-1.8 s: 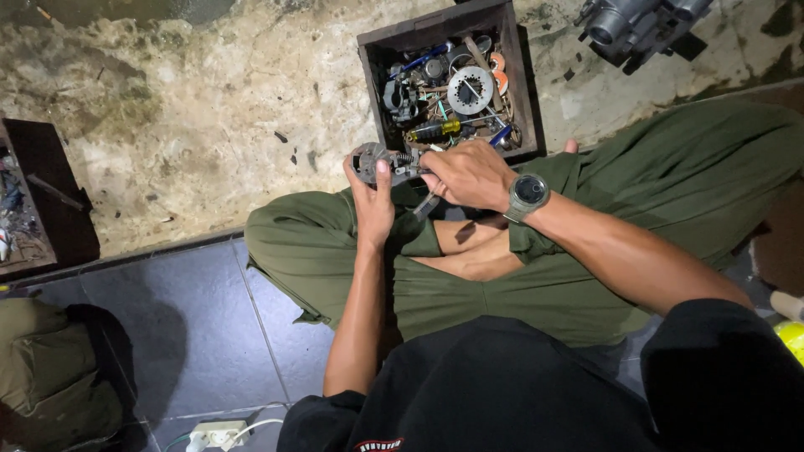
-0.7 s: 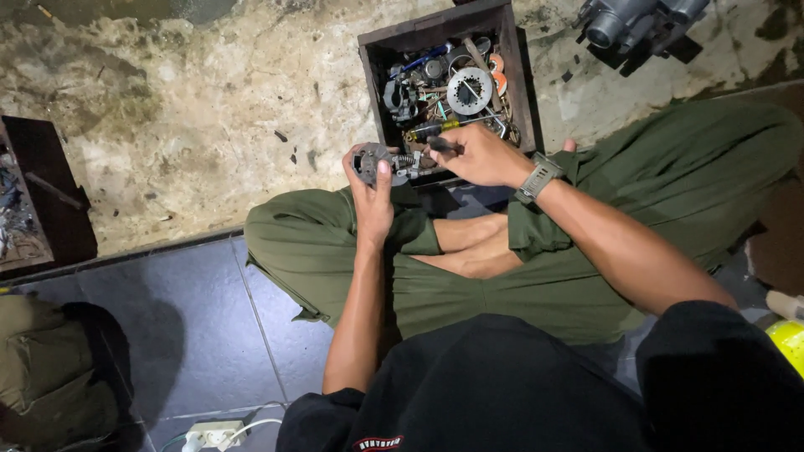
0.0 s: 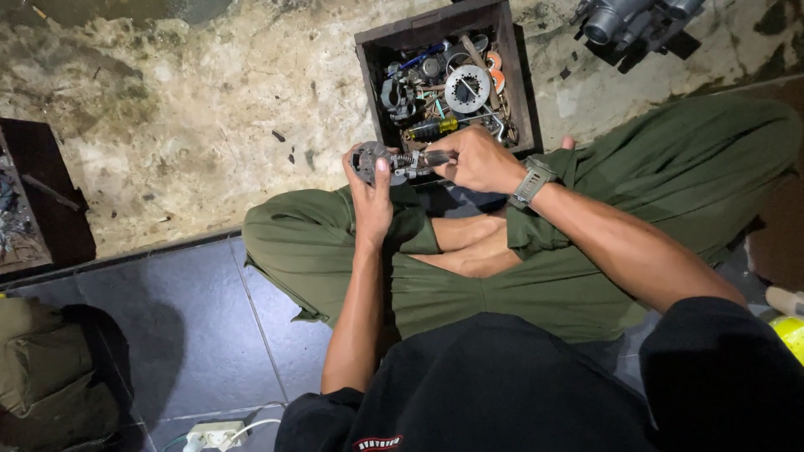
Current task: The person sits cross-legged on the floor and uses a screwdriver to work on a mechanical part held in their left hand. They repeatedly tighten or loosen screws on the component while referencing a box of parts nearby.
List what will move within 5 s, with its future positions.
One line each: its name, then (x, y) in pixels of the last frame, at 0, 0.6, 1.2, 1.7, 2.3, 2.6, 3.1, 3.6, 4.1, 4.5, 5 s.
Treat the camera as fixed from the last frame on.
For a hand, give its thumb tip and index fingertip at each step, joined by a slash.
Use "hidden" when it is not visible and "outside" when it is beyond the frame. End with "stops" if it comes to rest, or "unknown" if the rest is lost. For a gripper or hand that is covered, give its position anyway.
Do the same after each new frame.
dark-handled screwdriver tool: (438, 158) (436, 150) (435, 151) (437, 182) (430, 195) (443, 146) (439, 145) (437, 143) (439, 139) (439, 138) (456, 110)
right hand: (442, 164)/(428, 165) (440, 162)/(450, 170) (434, 167)/(446, 164) (430, 165)/(429, 160) (425, 177)/(429, 165) (441, 156)/(434, 151) (433, 159)/(444, 164) (434, 161)/(435, 155) (434, 160)/(435, 153) (435, 160)/(435, 156) (443, 135)/(439, 133)

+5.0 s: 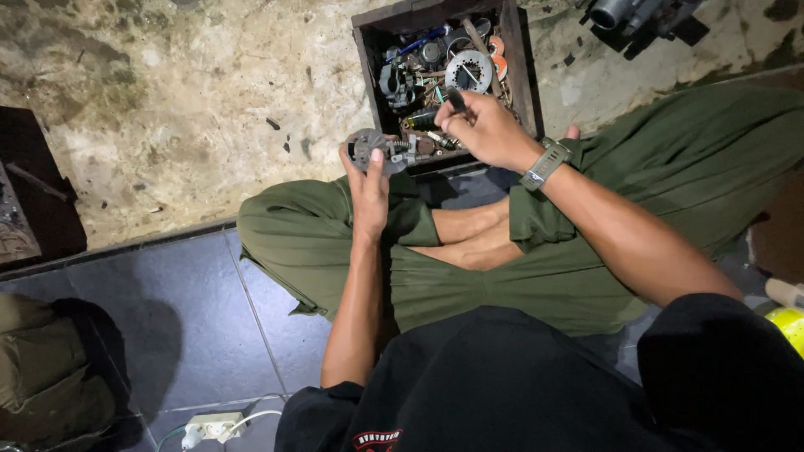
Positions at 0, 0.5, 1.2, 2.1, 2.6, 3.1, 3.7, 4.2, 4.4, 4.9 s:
dark-handled screwdriver tool: (456, 100) (446, 121) stops
left hand: (380, 146)/(367, 128) (383, 149)/(362, 131) (386, 148)/(362, 126) (385, 149)/(373, 134) (386, 149)/(368, 131) (386, 151)/(368, 132) (387, 148)/(365, 128) (390, 149)/(373, 130) (393, 154)/(372, 132) (401, 154)/(372, 126)
right hand: (443, 126)/(439, 124) (435, 152)/(431, 142) (429, 141)/(436, 155) (428, 137)/(436, 165) (431, 138)/(436, 162) (431, 138)/(438, 158) (431, 139)/(436, 159) (430, 140)/(443, 159) (430, 133)/(439, 160) (431, 137)/(444, 155)

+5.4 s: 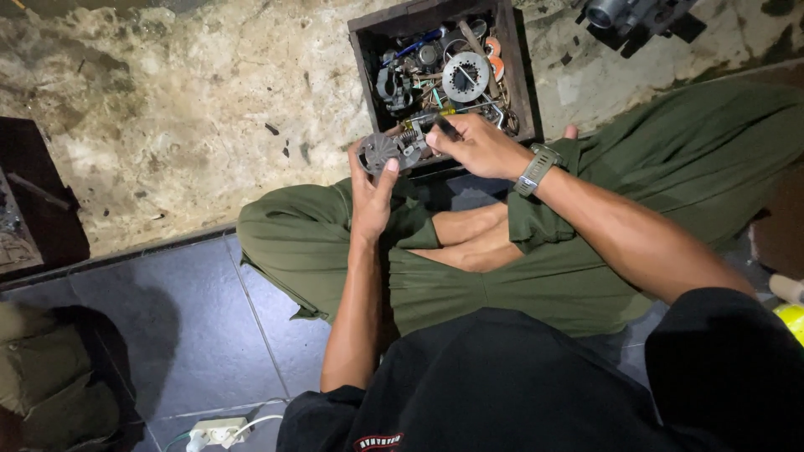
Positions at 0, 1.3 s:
dark-handled screwdriver tool: (447, 128) (419, 119)
right hand: (434, 139)/(441, 157) (440, 141)/(437, 121)

